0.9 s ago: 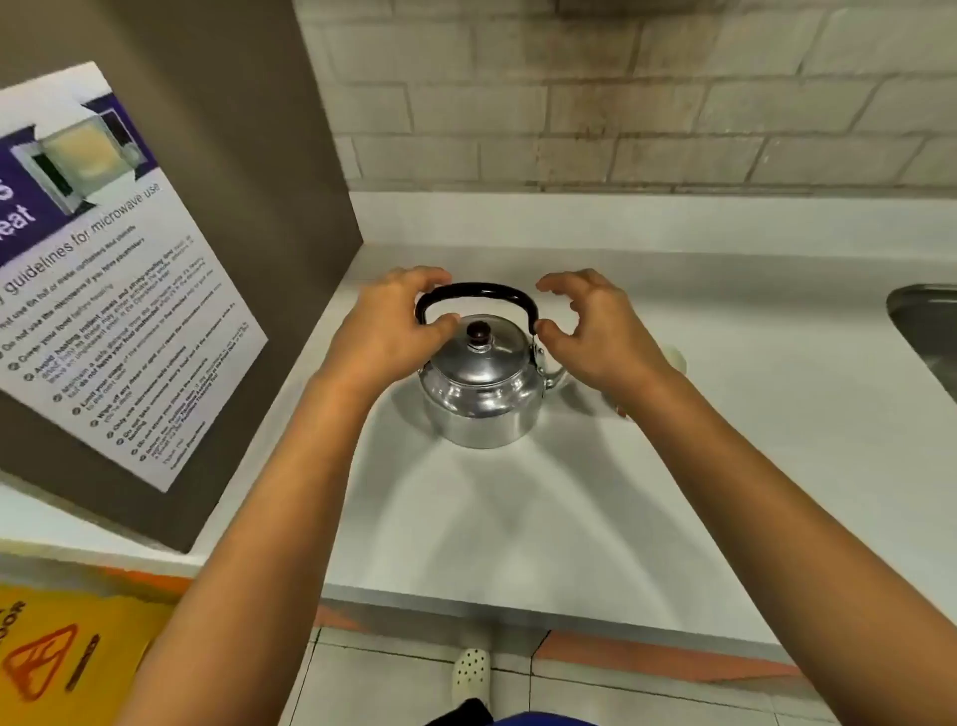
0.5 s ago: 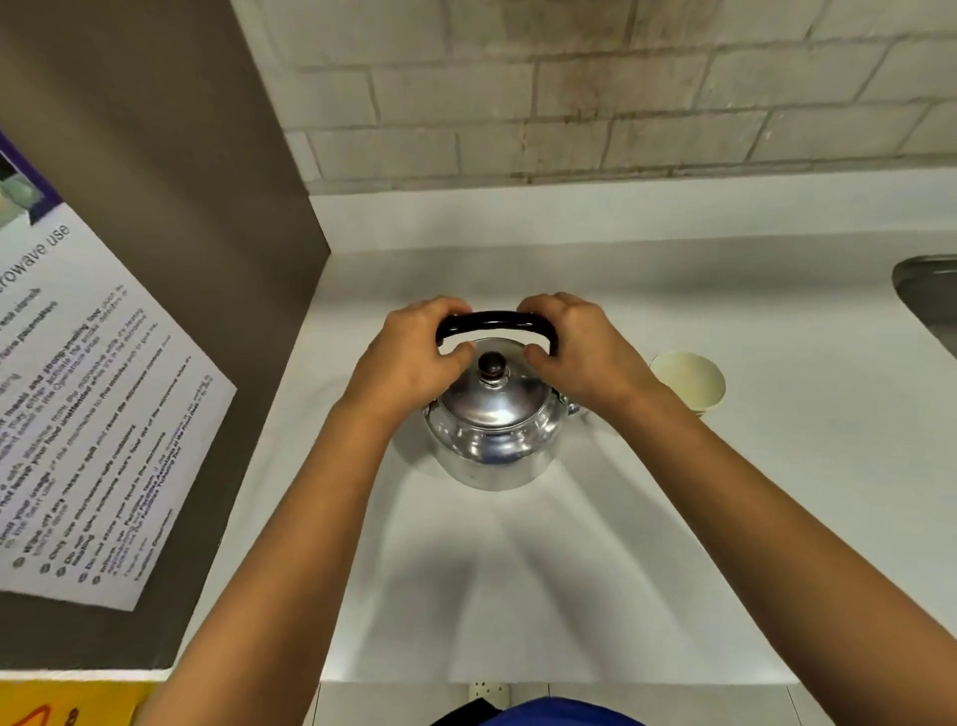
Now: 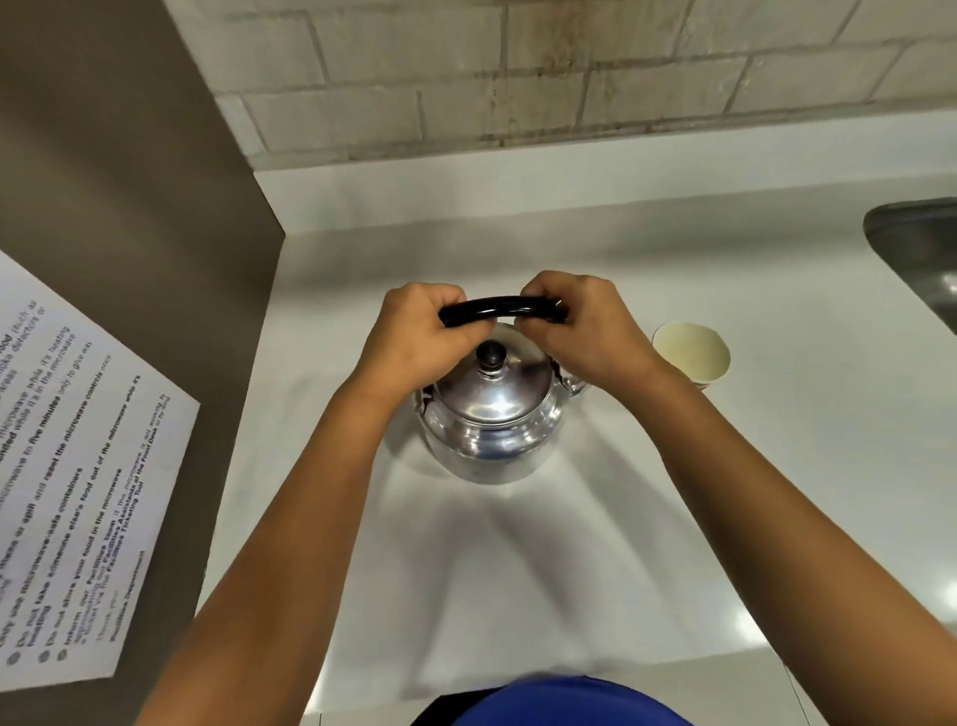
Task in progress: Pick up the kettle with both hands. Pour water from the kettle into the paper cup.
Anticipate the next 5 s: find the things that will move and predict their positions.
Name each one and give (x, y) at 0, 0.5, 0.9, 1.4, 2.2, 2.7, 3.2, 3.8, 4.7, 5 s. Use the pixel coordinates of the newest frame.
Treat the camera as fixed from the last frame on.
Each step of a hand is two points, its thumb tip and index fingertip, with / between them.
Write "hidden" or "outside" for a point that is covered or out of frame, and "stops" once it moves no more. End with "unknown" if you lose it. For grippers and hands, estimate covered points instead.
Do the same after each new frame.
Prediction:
silver kettle with black handle: (492, 401) (492, 392) (508, 378) (540, 374) (567, 347) (579, 339) (585, 331) stops
left hand: (487, 323)/(467, 341) (499, 310)/(485, 322) (501, 282)/(489, 298) (545, 282)/(544, 296) (607, 264)/(614, 272) (640, 256)/(650, 259) (660, 242)/(656, 238) (662, 238)/(658, 234) (670, 232)/(666, 228) (667, 231)/(663, 227)
right hand: (522, 321)/(517, 316) (514, 309)/(509, 294) (555, 356)/(582, 274) (564, 424)/(600, 348) (569, 410)/(600, 344) (571, 403)/(599, 345) (577, 394)/(608, 342) (576, 393)/(606, 345) (573, 390)/(596, 341) (572, 391)/(595, 342)

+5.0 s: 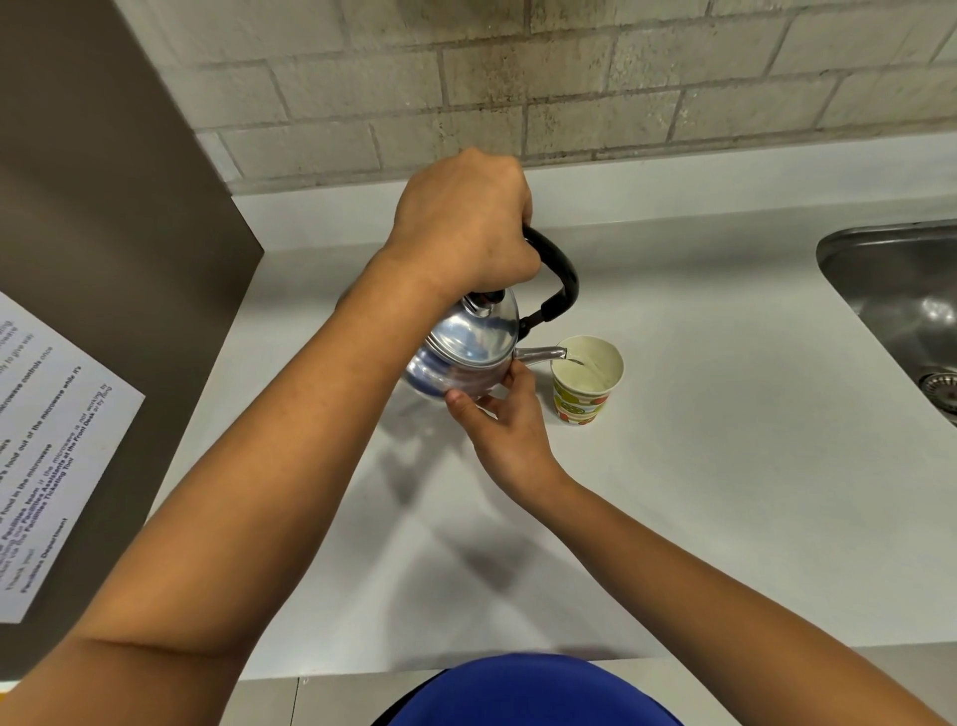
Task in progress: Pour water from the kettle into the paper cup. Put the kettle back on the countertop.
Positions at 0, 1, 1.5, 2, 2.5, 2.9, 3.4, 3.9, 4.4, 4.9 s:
silver kettle with black handle: (455, 332) (453, 333) (455, 334) (447, 337) (433, 349) (416, 367) (392, 383) (382, 406) stops
left hand: (512, 247)/(513, 244) (512, 246)/(511, 247) (517, 244)/(513, 241) (484, 261)/(479, 265) (437, 261)/(423, 270) (406, 265)/(393, 275) (375, 291)/(358, 297) (372, 324)/(354, 332) (372, 338)/(353, 347) (372, 336)/(351, 346)
right hand: (448, 393)/(480, 350) (445, 392)/(477, 352) (445, 390)/(478, 351) (441, 400)/(485, 351) (447, 404)/(512, 346) (472, 228)/(468, 185) (406, 278)/(390, 257) (400, 311)/(384, 296) (399, 327)/(387, 311) (401, 330)/(385, 310)

